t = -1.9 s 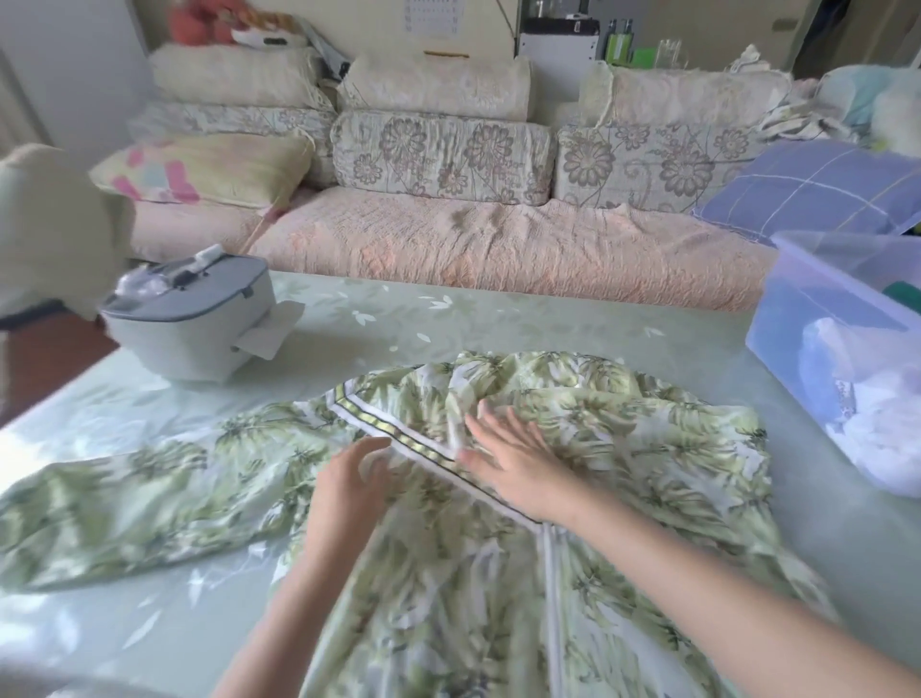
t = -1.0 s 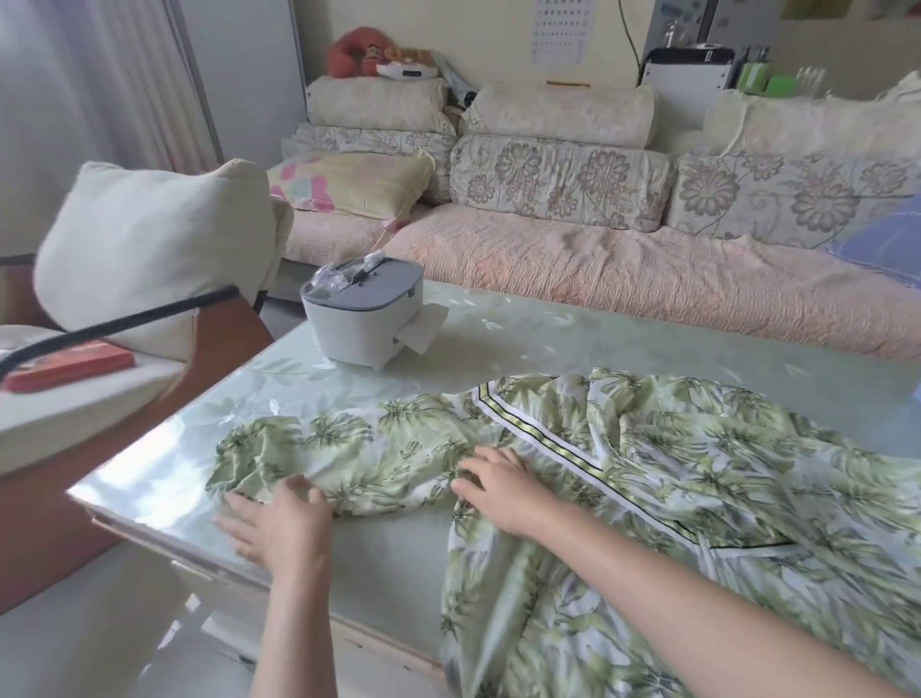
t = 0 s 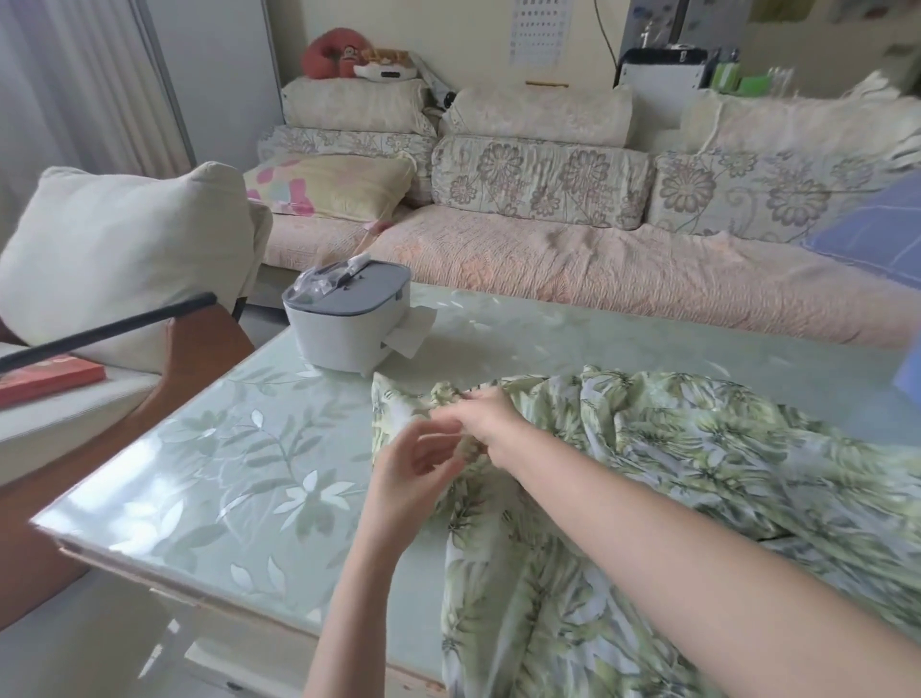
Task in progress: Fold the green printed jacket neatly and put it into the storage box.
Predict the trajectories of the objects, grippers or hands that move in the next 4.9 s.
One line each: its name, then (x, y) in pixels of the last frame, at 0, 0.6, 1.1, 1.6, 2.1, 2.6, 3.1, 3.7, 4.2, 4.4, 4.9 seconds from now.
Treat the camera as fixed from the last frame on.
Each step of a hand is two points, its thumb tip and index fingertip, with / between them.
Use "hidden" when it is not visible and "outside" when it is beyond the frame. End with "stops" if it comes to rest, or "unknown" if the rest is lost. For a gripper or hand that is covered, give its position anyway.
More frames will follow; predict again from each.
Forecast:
green leaf-print jacket: (655, 511) (662, 538) (656, 528) (652, 529) (657, 533) (658, 538) (676, 534) (678, 537) (712, 554) (708, 557) (702, 568)
left hand: (465, 456)/(458, 433) (569, 464)/(563, 424) (560, 396)/(557, 362) (544, 390)/(538, 370) (638, 466)/(598, 414) (607, 457)/(564, 407) (506, 400)/(475, 410) (538, 391)/(522, 404) (694, 370)/(677, 355) (706, 389)/(687, 370) (706, 403)/(703, 388)
right hand: (424, 413)/(448, 407) (771, 393)/(761, 388) (739, 446)/(755, 460) (795, 447)/(797, 427) (789, 486)/(761, 448) (747, 488)/(751, 446) (564, 436)/(571, 418) (532, 468)/(535, 425) (726, 452)/(745, 386) (766, 474)/(771, 412) (796, 513)/(738, 453)

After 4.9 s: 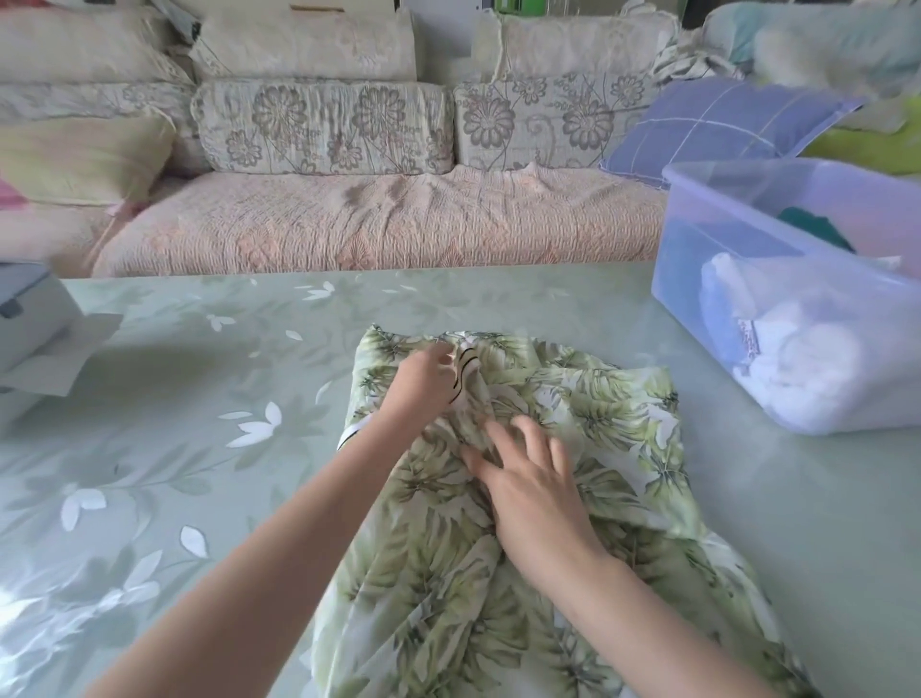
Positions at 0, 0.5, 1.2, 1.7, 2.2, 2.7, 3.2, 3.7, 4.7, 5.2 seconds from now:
green leaf-print jacket: (511, 525) (510, 554) (535, 671) (519, 697) (518, 697) outside (535, 574) (523, 548) (459, 504) (440, 532)
left hand: (449, 364)/(454, 345) (422, 420)/(433, 377) outside outside outside outside (591, 474)/(578, 413) (571, 410)/(550, 388) (472, 350)/(447, 344) (494, 396)/(498, 364)
right hand: (520, 481)/(462, 424) (486, 456)/(459, 408) outside/(435, 559) (496, 689)/(530, 583) outside/(489, 629) outside (663, 455)/(693, 442) (631, 433)/(680, 441) (466, 609)/(466, 525) (461, 616)/(457, 527)

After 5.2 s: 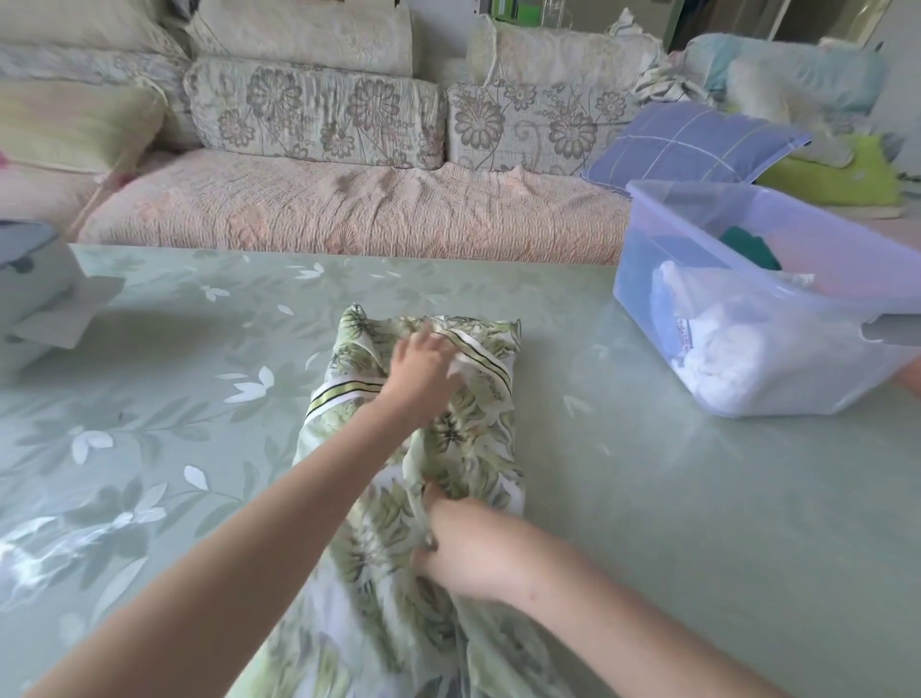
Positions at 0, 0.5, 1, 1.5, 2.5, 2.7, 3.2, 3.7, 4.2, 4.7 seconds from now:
green leaf-print jacket: (410, 482) (406, 543) (395, 583) (398, 599) (388, 604) (384, 617) (394, 585) (386, 608) (404, 528) (401, 538)
left hand: (465, 369)/(469, 343) (415, 580)/(474, 522) (426, 625)/(442, 574) (316, 686)/(401, 694) outside outside/(199, 696) outside outside (290, 616)/(269, 575) (298, 595)/(298, 609)
right hand: (425, 539)/(425, 474) (483, 548)/(462, 552) outside outside outside outside outside outside (495, 596)/(501, 604) (488, 597)/(514, 638)

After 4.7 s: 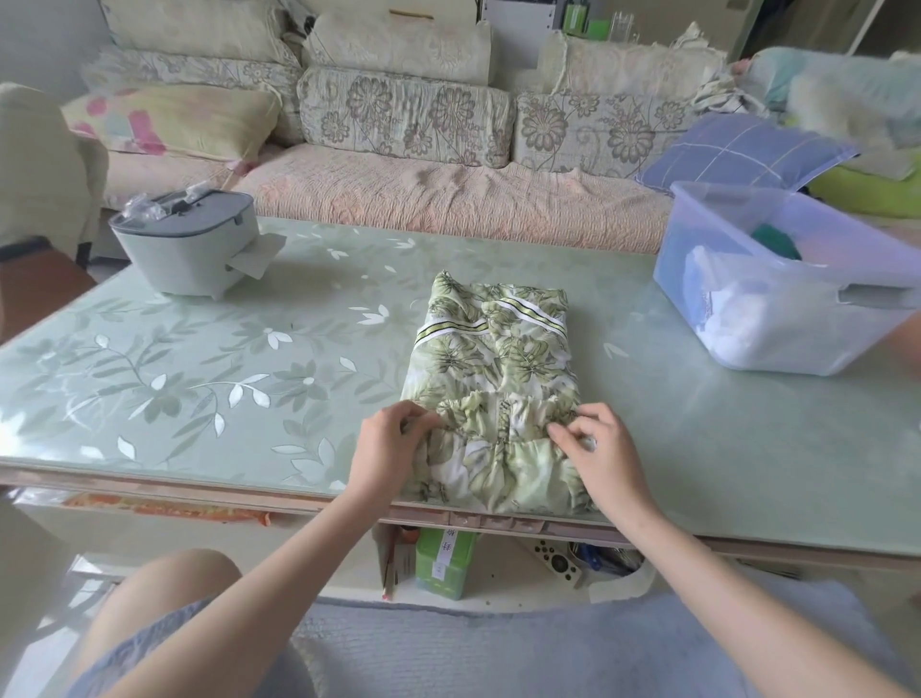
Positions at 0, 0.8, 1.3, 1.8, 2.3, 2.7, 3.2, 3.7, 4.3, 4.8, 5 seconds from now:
green leaf-print jacket: (494, 396) (500, 388) (495, 394) (497, 388) (495, 372) (498, 373) (496, 369) (495, 388) (494, 391) (494, 374) (493, 390)
left hand: (436, 412)/(434, 422) (460, 427)/(454, 404) (423, 432)/(427, 437) (431, 478)/(442, 418) (393, 411)/(406, 398) (410, 372)/(409, 348) (445, 422)/(453, 377) (429, 353)/(417, 347) (450, 448)/(464, 368) (431, 371)/(431, 343) (439, 353)/(412, 317)
right hand: (548, 429)/(563, 456) (557, 407)/(569, 429) (577, 453)/(557, 443) (555, 507)/(548, 430) (575, 430)/(573, 405) (570, 394)/(579, 377) (543, 443)/(540, 379) (568, 367)/(561, 365) (533, 469)/(530, 374) (549, 374)/(548, 368) (546, 367)/(575, 387)

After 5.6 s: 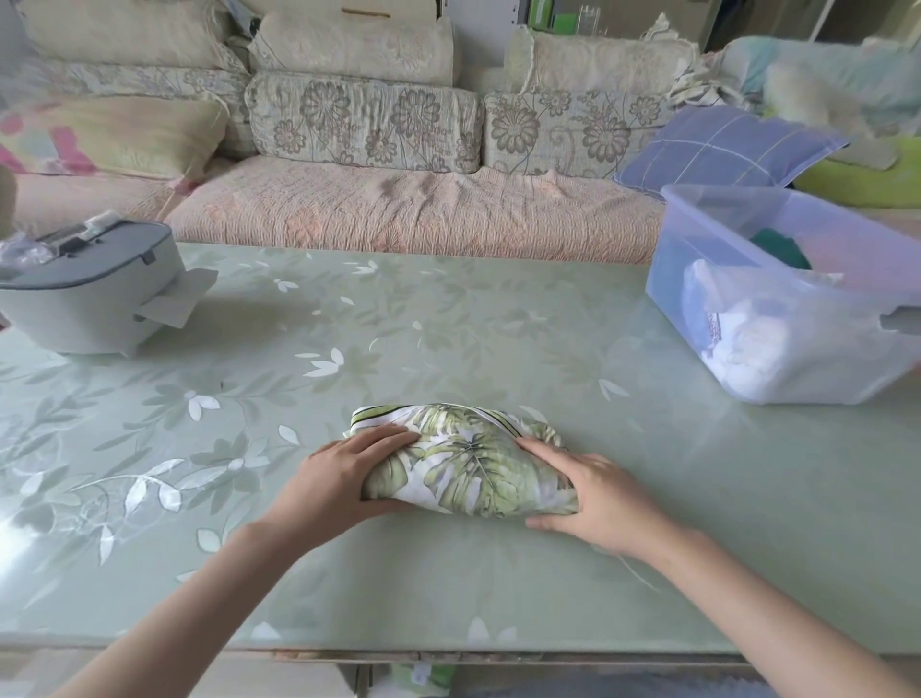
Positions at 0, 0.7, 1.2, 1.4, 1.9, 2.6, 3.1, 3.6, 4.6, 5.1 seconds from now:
green leaf-print jacket: (465, 461) (491, 459) (586, 345) (602, 263) (826, 140) (877, 275) (866, 285) (840, 308) (820, 304) (840, 280)
translucent purple storage box: (787, 292) (787, 292) (787, 292) (787, 292) (787, 292) (787, 292) (787, 292) (787, 292) (787, 292) (796, 271)
left hand: (413, 505)/(420, 434) (398, 454)/(388, 429) (500, 331)/(479, 315) (531, 252)/(511, 246) (742, 143)/(709, 140) (808, 263)/(775, 257) (798, 305)/(806, 271) (781, 316)/(797, 281) (806, 326)/(805, 322) (724, 247)/(728, 233)
right hand: (520, 522)/(514, 430) (565, 470)/(561, 457) (655, 347)/(658, 340) (658, 269)/(679, 268) (887, 165)/(900, 140) (907, 286)/outside (908, 296)/(858, 262) (879, 333)/(837, 291) (851, 312)/(840, 288) (898, 282)/(896, 258)

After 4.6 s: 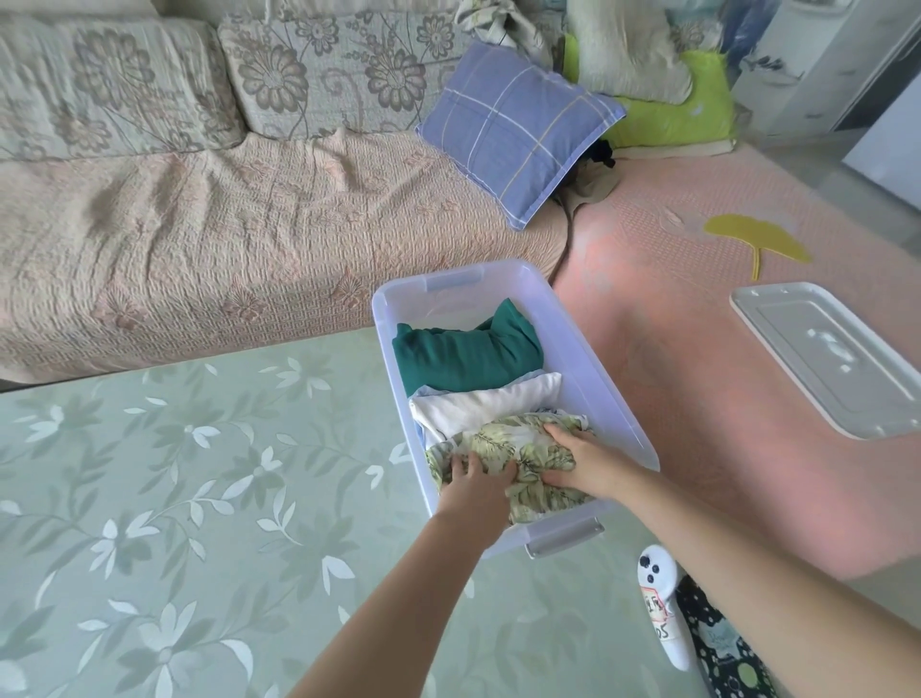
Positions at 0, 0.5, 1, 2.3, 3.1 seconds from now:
translucent purple storage box: (507, 403) (504, 404) (485, 414) (208, 546) (83, 623)
left hand: (492, 501)/(506, 470) (410, 425)/(426, 387) (434, 508)/(422, 463) outside outside
right hand: (533, 475)/(544, 416) (564, 455)/(574, 409) (575, 476)/(560, 418) (373, 501)/(390, 463) (272, 550)/(296, 502)

